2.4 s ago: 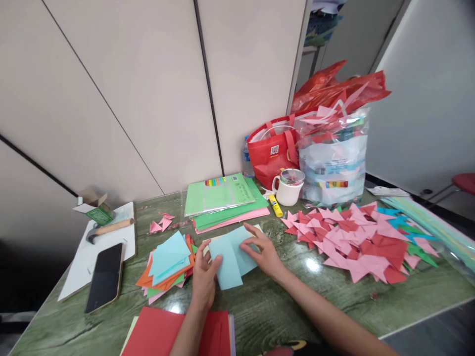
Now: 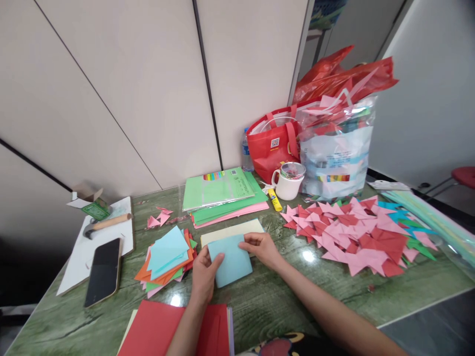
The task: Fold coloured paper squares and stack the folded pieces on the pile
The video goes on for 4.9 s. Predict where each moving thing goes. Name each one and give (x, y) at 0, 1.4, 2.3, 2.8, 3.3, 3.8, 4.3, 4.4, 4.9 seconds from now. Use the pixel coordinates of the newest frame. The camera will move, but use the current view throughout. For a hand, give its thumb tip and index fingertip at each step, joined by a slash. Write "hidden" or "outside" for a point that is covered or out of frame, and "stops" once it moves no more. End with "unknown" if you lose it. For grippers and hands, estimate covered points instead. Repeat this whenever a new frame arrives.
left hand: (224, 254)/(220, 243) (223, 254)/(218, 245) (218, 251)/(216, 239) (217, 251)/(217, 245) (228, 259)/(228, 251) (232, 264)/(230, 253) (227, 260)/(224, 249) stops
right hand: (239, 246)/(245, 248) (242, 243)/(242, 245) (241, 246)/(245, 248) (241, 247)/(246, 249) (243, 246)/(245, 248) (242, 246)/(245, 247) (243, 257)/(242, 253) stops

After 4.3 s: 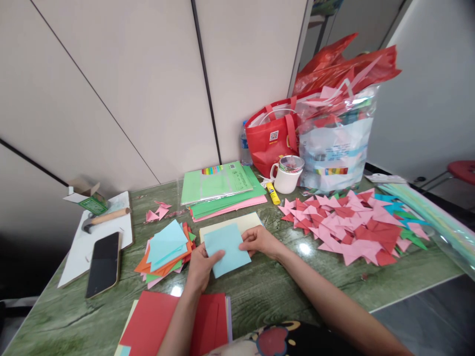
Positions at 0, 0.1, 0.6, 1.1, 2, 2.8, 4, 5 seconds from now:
right hand: (240, 249)/(240, 246) (240, 249)/(240, 245) (240, 248)/(241, 245) (240, 249)/(241, 245) (240, 240)/(240, 240) (239, 237)/(241, 233) (240, 244)/(235, 235) (240, 252)/(233, 238)

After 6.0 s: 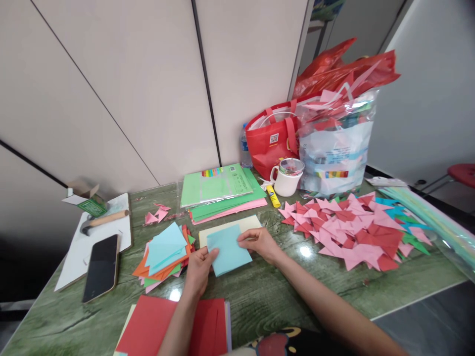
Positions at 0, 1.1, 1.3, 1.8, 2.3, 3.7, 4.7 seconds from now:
light blue paper sheet: (229, 250) (229, 253) (229, 254) (228, 256) (226, 256) (230, 242) (244, 285)
left hand: (219, 251)/(222, 245) (216, 249)/(216, 253) (215, 248)/(216, 249) (209, 246)/(212, 253) (208, 245)/(210, 244) (221, 250)/(226, 248) (231, 263)/(222, 276)
right hand: (238, 245)/(240, 241) (239, 247)/(241, 239) (239, 248)/(241, 240) (237, 251)/(240, 242) (237, 251)/(238, 242) (241, 239)/(239, 227) (234, 256)/(233, 257)

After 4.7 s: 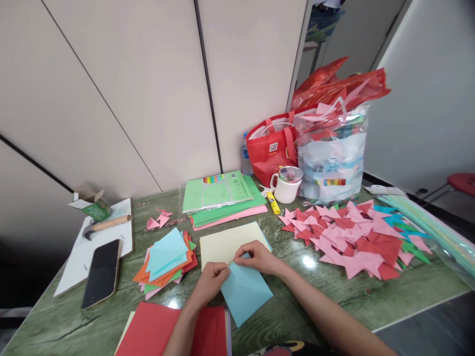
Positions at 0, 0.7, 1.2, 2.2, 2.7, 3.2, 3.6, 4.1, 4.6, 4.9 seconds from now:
light blue paper sheet: (245, 291) (249, 288) (245, 286) (163, 242) (165, 250) stops
left hand: (233, 269)/(223, 281) (228, 273)/(226, 284) (232, 265)/(228, 282) (162, 256)/(154, 261) (155, 258)/(144, 257) (185, 249)/(186, 243) (195, 247)/(196, 244) (199, 247)/(200, 245) (191, 249)/(190, 245) (189, 249)/(188, 244)
right hand: (236, 262)/(235, 263) (242, 263)/(239, 266) (240, 259)/(239, 263) (234, 271)/(229, 253) (235, 267)/(231, 256) (238, 250)/(235, 254) (241, 247)/(236, 249) (237, 252)/(234, 250) (236, 258)/(234, 257) (234, 255)/(234, 257)

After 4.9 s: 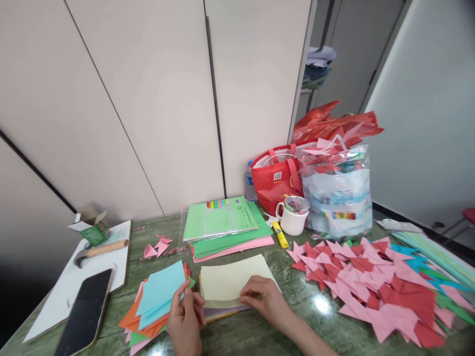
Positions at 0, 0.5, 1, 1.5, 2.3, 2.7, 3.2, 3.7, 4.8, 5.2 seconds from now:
pale yellow paper sheet: (235, 280) (234, 276) (234, 284) (234, 299) (236, 300) (236, 299) (237, 302) (238, 302) (239, 303) (239, 307)
left hand: (191, 288)/(189, 280) (209, 285)/(210, 280) (211, 291)/(209, 272) (225, 293)/(209, 272) (225, 295)/(216, 274) (226, 295)/(211, 274) (225, 295)/(214, 275) (226, 296)/(216, 278) (226, 296)/(217, 277) (235, 304)/(229, 286)
right hand: (241, 298)/(241, 301) (249, 287)/(244, 290) (237, 343)/(229, 331) (243, 295)/(241, 294) (242, 289)/(246, 273) (243, 292)/(243, 279) (246, 286)/(247, 282) (247, 285)/(249, 285) stops

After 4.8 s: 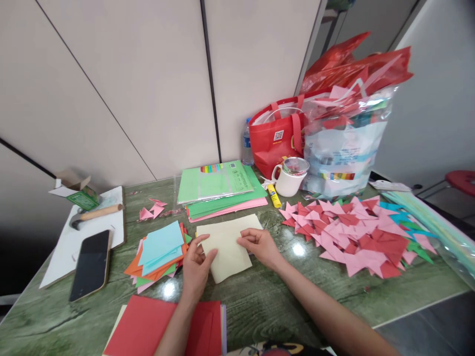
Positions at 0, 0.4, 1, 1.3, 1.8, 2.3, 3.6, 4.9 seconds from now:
left hand: (217, 250)/(208, 235) (225, 255)/(220, 242) (227, 258)/(224, 245) (226, 257)/(225, 246) (226, 257)/(225, 247) (226, 256)/(225, 248) (225, 255)/(226, 250) (222, 252)/(223, 247)

